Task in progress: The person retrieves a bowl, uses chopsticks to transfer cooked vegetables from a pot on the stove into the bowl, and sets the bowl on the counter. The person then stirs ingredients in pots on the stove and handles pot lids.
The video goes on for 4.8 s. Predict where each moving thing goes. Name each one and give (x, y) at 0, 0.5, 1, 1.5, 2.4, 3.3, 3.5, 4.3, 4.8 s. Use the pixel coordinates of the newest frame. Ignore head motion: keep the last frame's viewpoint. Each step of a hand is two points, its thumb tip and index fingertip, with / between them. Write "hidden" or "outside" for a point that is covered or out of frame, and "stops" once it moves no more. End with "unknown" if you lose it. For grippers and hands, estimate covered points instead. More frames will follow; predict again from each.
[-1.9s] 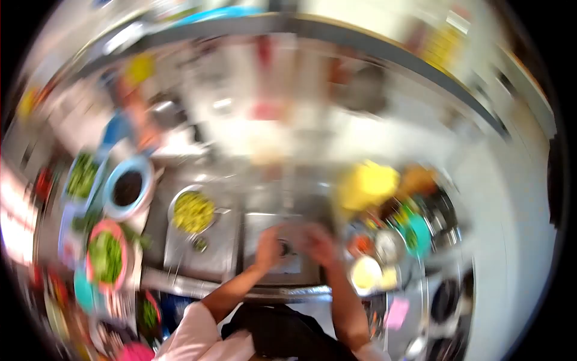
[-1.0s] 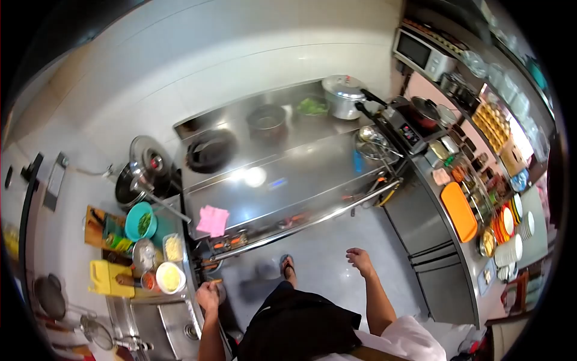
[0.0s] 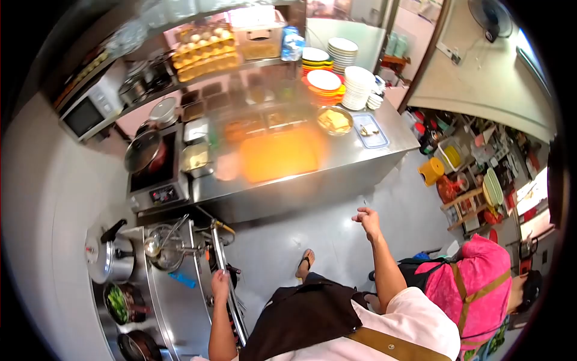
white bowl with blue rim: (343, 45) (343, 45) (343, 45) (343, 45) (343, 45) (346, 40) (339, 48) (243, 313) outside
left hand: (225, 275)/(224, 271) (247, 263)/(245, 265) (251, 197)/(247, 197) (297, 231)/(301, 234) (298, 225)/(296, 227) (313, 243)/(309, 244) (306, 255)/(306, 259) (269, 327)/(268, 331) outside
right hand: (361, 215)/(359, 210) (377, 159)/(375, 158) (367, 105)/(365, 105) (355, 47)/(358, 55) (371, 73)/(375, 76) (359, 32)/(360, 34) (358, 41)/(358, 39) (231, 300)/(233, 300) (199, 347)/(199, 347)

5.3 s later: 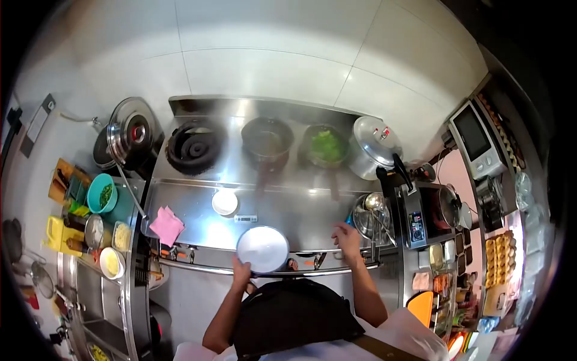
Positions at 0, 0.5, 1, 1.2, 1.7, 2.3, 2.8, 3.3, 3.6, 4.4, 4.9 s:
white bowl with blue rim: (262, 249) (285, 231) (295, 225) (296, 222) (298, 222) (299, 220) (299, 221) (298, 223) (298, 221) (297, 198) (296, 170)
pair of wooden chopsticks: hidden hidden (337, 137) (332, 132) (340, 121) (334, 133) (343, 141) (331, 139) (330, 140) (342, 147) (355, 140)
left hand: (247, 263)/(241, 253) (275, 243)/(269, 235) (287, 235)/(281, 230) (288, 231)/(283, 227) (286, 229)/(283, 223) (289, 227)/(286, 222) (288, 228)/(285, 222) (286, 229)/(283, 224) (288, 229)/(286, 227) (290, 211)/(289, 210) (290, 186)/(288, 183)
right hand: (337, 229)/(334, 227) (337, 165)/(338, 156) (337, 134)/(338, 134) (333, 127)/(332, 128) (345, 113)/(346, 114) (338, 132)/(339, 134) (347, 139)/(346, 138) (337, 134)/(334, 137) (340, 136)/(335, 139) (359, 146)/(353, 147) (370, 139)/(365, 141)

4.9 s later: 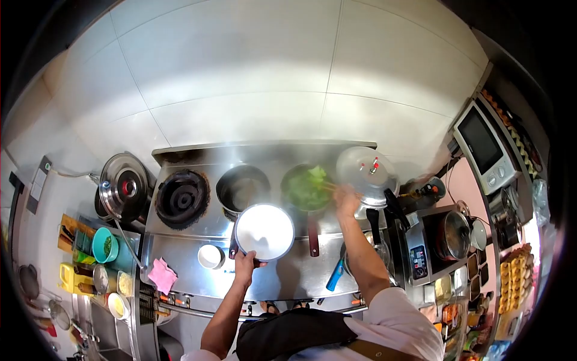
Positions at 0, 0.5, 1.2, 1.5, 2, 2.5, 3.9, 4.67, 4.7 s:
white bowl with blue rim: (264, 231) (265, 222) (283, 203) (277, 209) (262, 218) (257, 227) (262, 218) (281, 206) (282, 207)
pair of wooden chopsticks: (332, 187) (336, 185) (309, 195) (307, 189) (323, 189) (319, 185) (328, 187) (302, 189) (302, 191)
cooked leafy green vegetables: (309, 185) (312, 184) (284, 203) (278, 211) (263, 222) (258, 229) (263, 220) (280, 208) (280, 209)
left hand: (254, 252)/(255, 247) (254, 241)/(257, 236) (272, 220)/(277, 217) (268, 226)/(273, 222) (253, 238)/(252, 229) (246, 245)/(248, 241) (252, 236)/(254, 231) (271, 224)/(273, 219) (271, 225)/(274, 219)
right hand: (350, 183)/(344, 186) (353, 180)/(346, 182) (323, 187)/(318, 191) (317, 180)/(316, 181) (327, 184)/(328, 183) (323, 185)/(320, 183) (344, 181)/(339, 184) (313, 179)/(310, 183) (307, 182)/(305, 186)

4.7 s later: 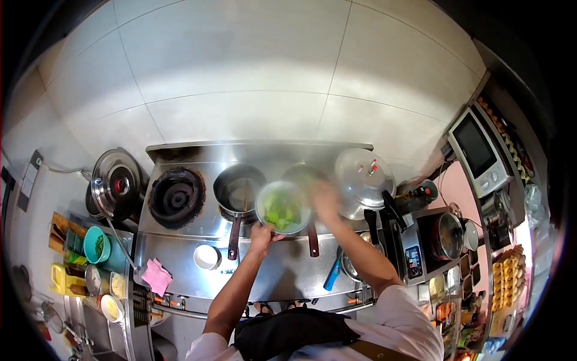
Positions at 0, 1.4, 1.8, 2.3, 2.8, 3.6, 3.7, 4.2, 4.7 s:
white bowl with blue rim: (283, 208) (266, 239) (264, 238) (265, 228) (274, 210) (281, 212) (280, 215) (279, 232) (274, 246)
pair of wooden chopsticks: (307, 192) (309, 180) (312, 191) (322, 192) (334, 177) (315, 190) (313, 194) (286, 224) (312, 241)
cooked leafy green vegetables: (281, 209) (266, 240) (264, 238) (265, 231) (273, 211) (280, 213) (280, 217) (278, 233) (275, 248)
left hand: (272, 225)/(275, 220) (255, 257)/(257, 254) (254, 257)/(255, 251) (255, 247)/(258, 242) (266, 228)/(268, 223) (270, 231)/(273, 226) (270, 233)/(272, 228) (267, 249)/(269, 244) (262, 266)/(264, 262)
right hand: (313, 183)/(309, 186) (312, 173)/(310, 174) (316, 185)/(313, 187) (336, 189)/(333, 190) (356, 174)/(351, 175) (323, 182)/(321, 184) (322, 184)/(320, 185) (291, 218)/(290, 220) (319, 233)/(317, 237)

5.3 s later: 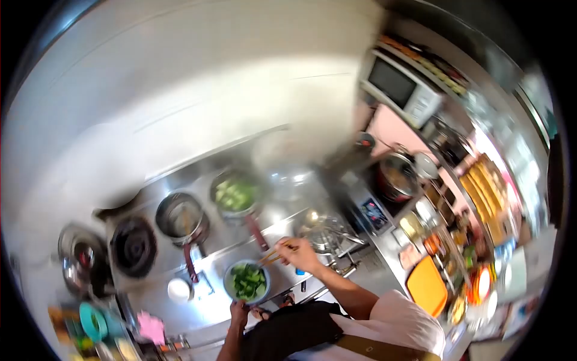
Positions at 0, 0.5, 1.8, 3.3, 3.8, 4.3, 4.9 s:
white bowl with blue rim: (247, 282) (242, 265) stops
pair of wooden chopsticks: (272, 255) (306, 258) (263, 188) (247, 185) (254, 186) (257, 182) (250, 243)
cooked leafy green vegetables: (247, 282) (241, 265) stops
left hand: (244, 299)/(245, 295) (247, 299)/(252, 297) (238, 310)/(238, 306) (240, 288)/(242, 286) (244, 286)/(241, 278) (231, 291)/(230, 287) (230, 304)/(230, 301)
right hand: (278, 246)/(278, 250) (312, 250)/(309, 253) (268, 181)/(269, 179) (265, 178)/(261, 180) (270, 179)/(264, 182) (274, 178)/(271, 180) (262, 229)/(258, 233)

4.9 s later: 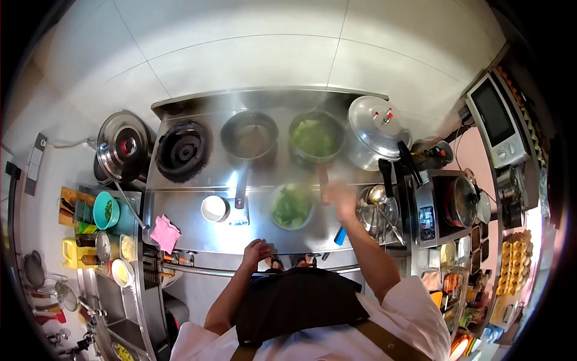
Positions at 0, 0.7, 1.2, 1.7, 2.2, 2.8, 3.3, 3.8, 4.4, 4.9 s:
pair of wooden chopsticks: (317, 192) (297, 199) (301, 201) (346, 137) (335, 131) (322, 127) (317, 129) (318, 129) (332, 135) (327, 166)
left hand: (262, 243)/(261, 239) (262, 243)/(264, 241) (271, 248)/(272, 244) (258, 251)/(256, 244) (257, 247)/(256, 244) (255, 246)/(254, 244) (253, 245)/(253, 243) (254, 245)/(254, 243) (253, 251)/(253, 247) (254, 253)/(255, 249)
right hand: (336, 183)/(330, 185) (302, 192)/(301, 192) (305, 194)/(303, 195) (359, 133)/(357, 134) (344, 124)/(344, 127) (335, 121)/(333, 122) (326, 123)/(323, 124) (344, 130)/(339, 132) (363, 139)/(357, 140) (362, 167)/(355, 169)

